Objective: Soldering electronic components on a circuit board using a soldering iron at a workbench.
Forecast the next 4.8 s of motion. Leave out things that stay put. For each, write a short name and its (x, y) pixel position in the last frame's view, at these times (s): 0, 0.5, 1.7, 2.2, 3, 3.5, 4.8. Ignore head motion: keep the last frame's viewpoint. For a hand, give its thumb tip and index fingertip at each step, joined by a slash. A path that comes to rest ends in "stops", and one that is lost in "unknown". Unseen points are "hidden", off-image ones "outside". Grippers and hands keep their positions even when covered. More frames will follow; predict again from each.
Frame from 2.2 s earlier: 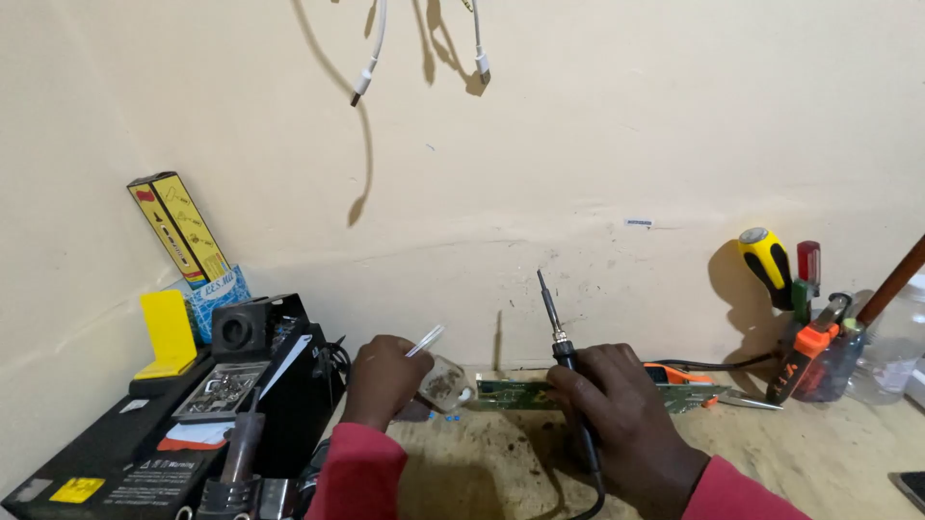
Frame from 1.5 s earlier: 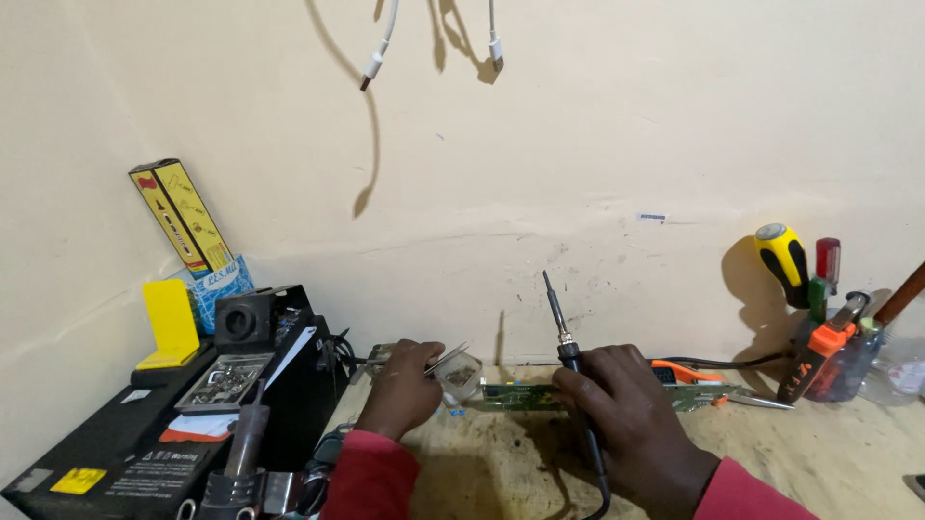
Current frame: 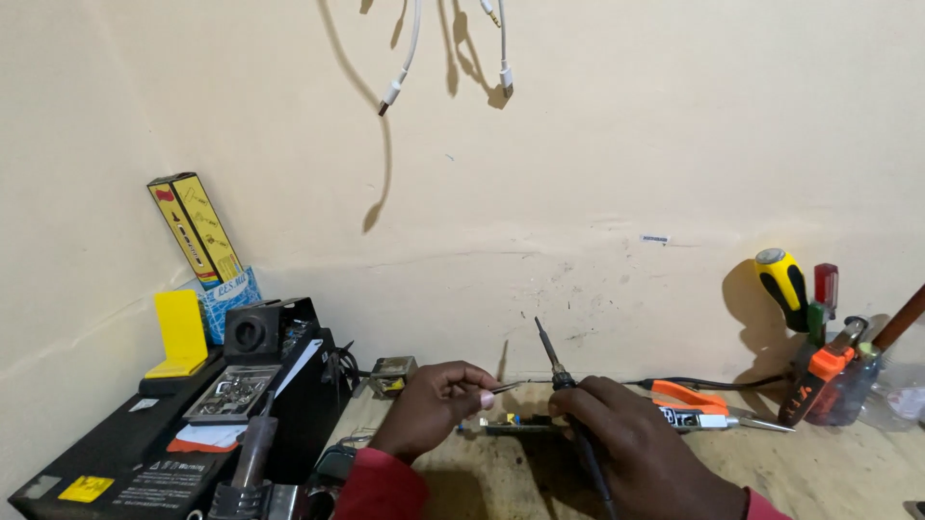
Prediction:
black soldering iron: (564, 384) (549, 416) (539, 417) (550, 399) (556, 392) stops
green circuit board: (601, 420) (590, 444) (592, 439) (602, 433) stops
metal tweezers: (494, 390) (484, 405) (478, 425) (487, 418) (496, 410) stops
left hand: (488, 395)/(496, 390) (474, 400)/(484, 399) (481, 424)/(486, 424) (493, 420)/(493, 409) (504, 433)/(496, 405) (483, 407)/(490, 411) (467, 409)/(486, 403)
right hand: (546, 459)/(548, 409) (533, 471)/(526, 430) (534, 468)/(517, 436) (531, 457)/(528, 418) (549, 443)/(538, 410) stops

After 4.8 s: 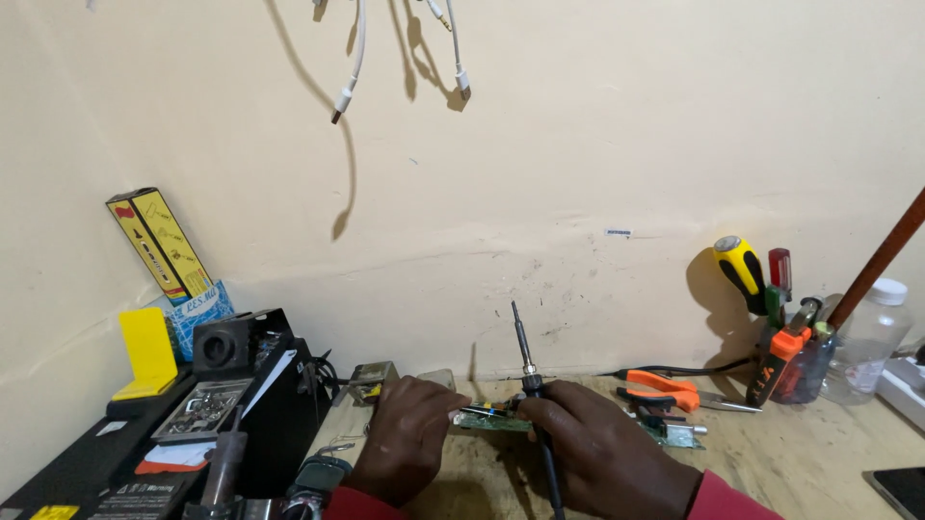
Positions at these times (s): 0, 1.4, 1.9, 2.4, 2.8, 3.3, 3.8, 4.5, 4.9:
black soldering iron: (532, 386) (554, 401) (532, 440) (520, 439) (517, 436) stops
green circuit board: (581, 423) (580, 392) (582, 387) (566, 387) stops
metal tweezers: (473, 410) (461, 378) (460, 364) (447, 368) stops
left hand: (445, 411)/(465, 404) (485, 385)/(476, 377) (487, 369)/(476, 363) (478, 367)/(461, 360) (478, 369)/(460, 361) (478, 370)/(462, 363) (476, 368)/(465, 371) stops
right hand: (525, 443)/(514, 408) (533, 444)/(544, 429) (496, 478)/(522, 459) (499, 464)/(513, 446) (502, 457)/(510, 438) (503, 454)/(507, 435) (503, 456)/(508, 445) (501, 456)/(506, 442) (503, 455)/(504, 438)

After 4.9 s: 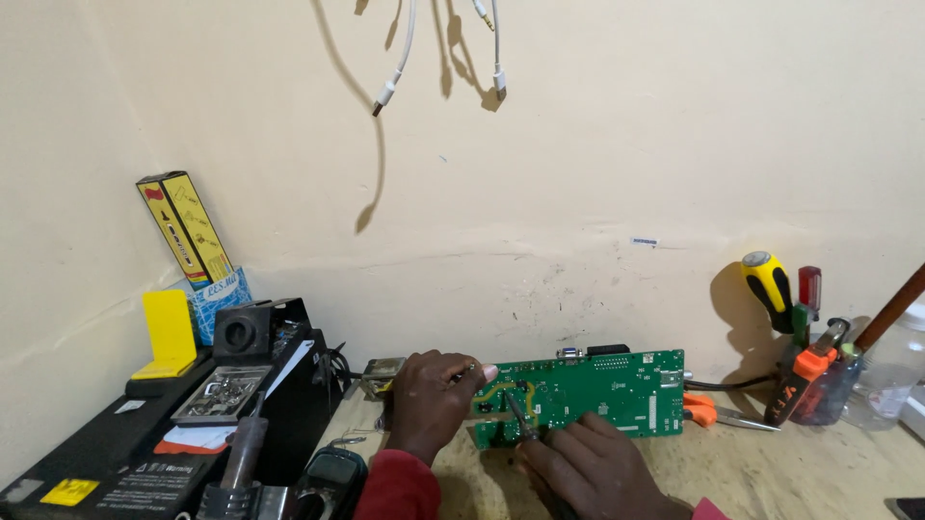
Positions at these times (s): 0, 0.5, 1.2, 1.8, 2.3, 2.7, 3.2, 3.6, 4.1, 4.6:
black soldering iron: (529, 439) (527, 442) (531, 440) (539, 437) (549, 424) stops
right hand: (518, 461)/(521, 443) (517, 457)/(519, 458) (518, 461)/(525, 446) (525, 457)/(534, 445) (545, 438)/(544, 430) (546, 441)/(541, 430) (553, 456)/(542, 448) (549, 443)/(540, 436) (564, 442)/(547, 446) (558, 448)/(546, 451)

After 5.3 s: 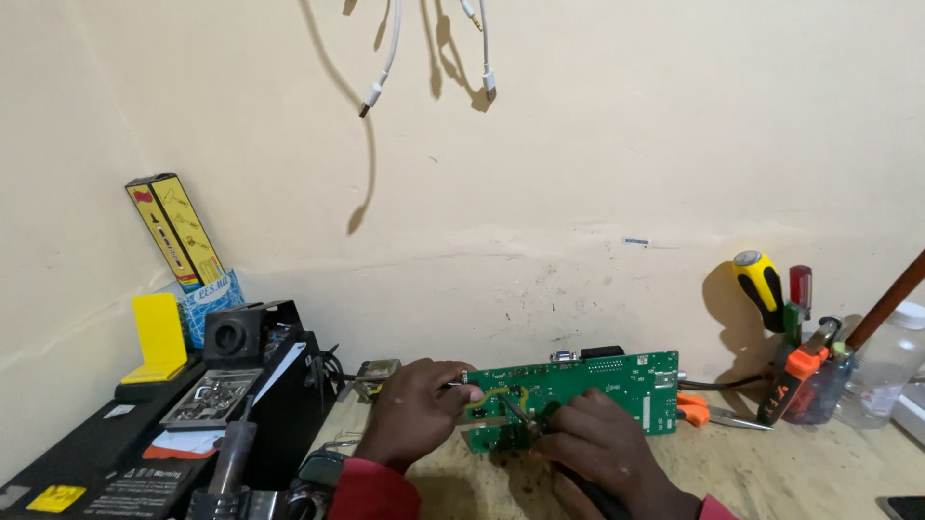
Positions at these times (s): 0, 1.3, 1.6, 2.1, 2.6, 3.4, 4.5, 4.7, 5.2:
black soldering iron: (539, 433) (542, 430) (538, 433) (536, 443) (534, 445) stops
metal tweezers: (454, 383) (471, 382) (472, 381) (472, 383) (472, 383) (473, 384) hidden hidden hidden
left hand: (477, 386)/(473, 369) (485, 380)/(488, 381) (483, 382)/(487, 376) (484, 380)/(487, 384) (485, 382)/(488, 382) (484, 383)/(488, 381) (488, 386)/(487, 368) (483, 389)/(488, 379) (485, 390)/(489, 381)
right hand: (550, 457)/(535, 458) (555, 453)/(542, 456) (550, 458)/(535, 459) (532, 469)/(536, 475) (519, 467)/(529, 472) (518, 460)/(525, 472) (515, 462)/(523, 470) (515, 459)/(532, 477) (515, 456)/(536, 479)

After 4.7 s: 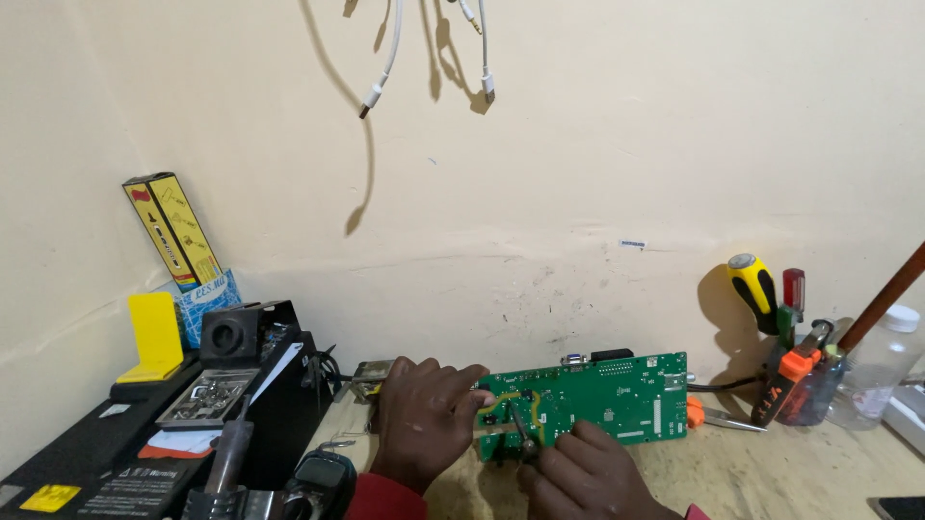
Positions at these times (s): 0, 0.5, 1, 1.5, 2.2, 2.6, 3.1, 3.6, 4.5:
black soldering iron: (529, 449) (529, 450) (532, 448) (535, 433) (548, 374) (542, 407) (539, 423) stops
green circuit board: (584, 403) (585, 402) (589, 399) (587, 397) (592, 412) (596, 428) (589, 454) stops
metal tweezers: hidden hidden hidden hidden (469, 405) (465, 381) (496, 424) (490, 434) (488, 429)
left hand: (483, 390)/(487, 381) (485, 391)/(488, 383) (478, 384)/(474, 395) (484, 382)/(474, 388) (490, 413)/(487, 395) (467, 383)/(474, 392) (498, 437)/(503, 438) (496, 452)/(498, 444) (498, 455)/(501, 443)
right hand: (515, 461)/(531, 478) (515, 458)/(536, 480) (520, 455)/(539, 479) (523, 457)/(524, 445) (529, 449)/(529, 390) (531, 450)/(529, 424) (538, 468)/(526, 451) (523, 489)/(518, 450) outside/(514, 442)

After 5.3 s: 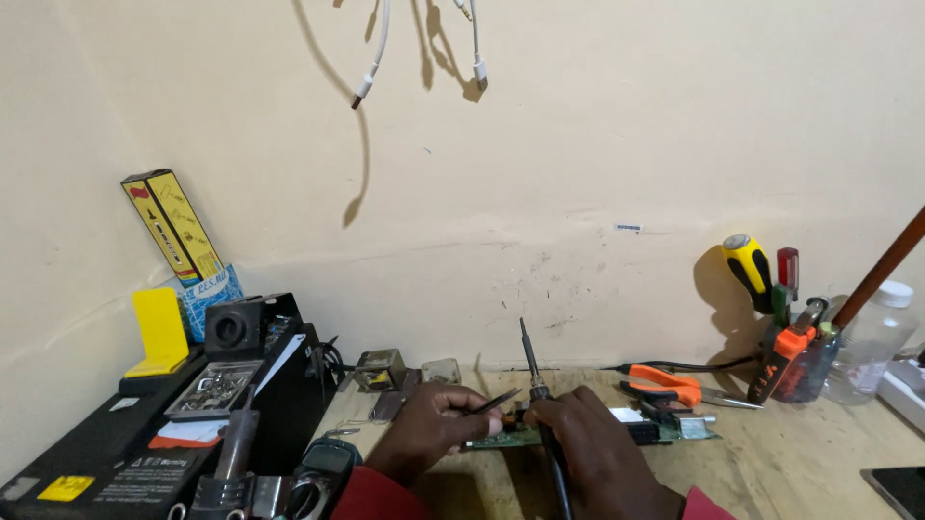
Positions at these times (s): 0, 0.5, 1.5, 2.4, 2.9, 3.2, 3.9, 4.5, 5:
black soldering iron: (541, 396) (546, 388) (543, 374) (534, 333) (546, 422) (530, 437) (533, 435) (529, 428) (523, 433)
green circuit board: (591, 428) (586, 419) (592, 409) (587, 392) (578, 382) stops
metal tweezers: (491, 403) (487, 396) (462, 419) (456, 428) stops
left hand: (501, 418)/(501, 423) (496, 415)/(505, 418) (472, 426)/(464, 442) (491, 392)/(504, 377) (499, 379)/(509, 369) (496, 385)/(497, 375) (495, 382)/(507, 370) (492, 380)/(507, 373) (481, 388)/(509, 372)
right hand: (536, 444)/(525, 418) (559, 443)/(532, 428) (519, 420)/(523, 399) (527, 382)/(514, 351) (522, 461)/(540, 448) (508, 470)/(527, 451) (517, 459)/(530, 445) (515, 450)/(523, 441) (515, 453)/(520, 450)

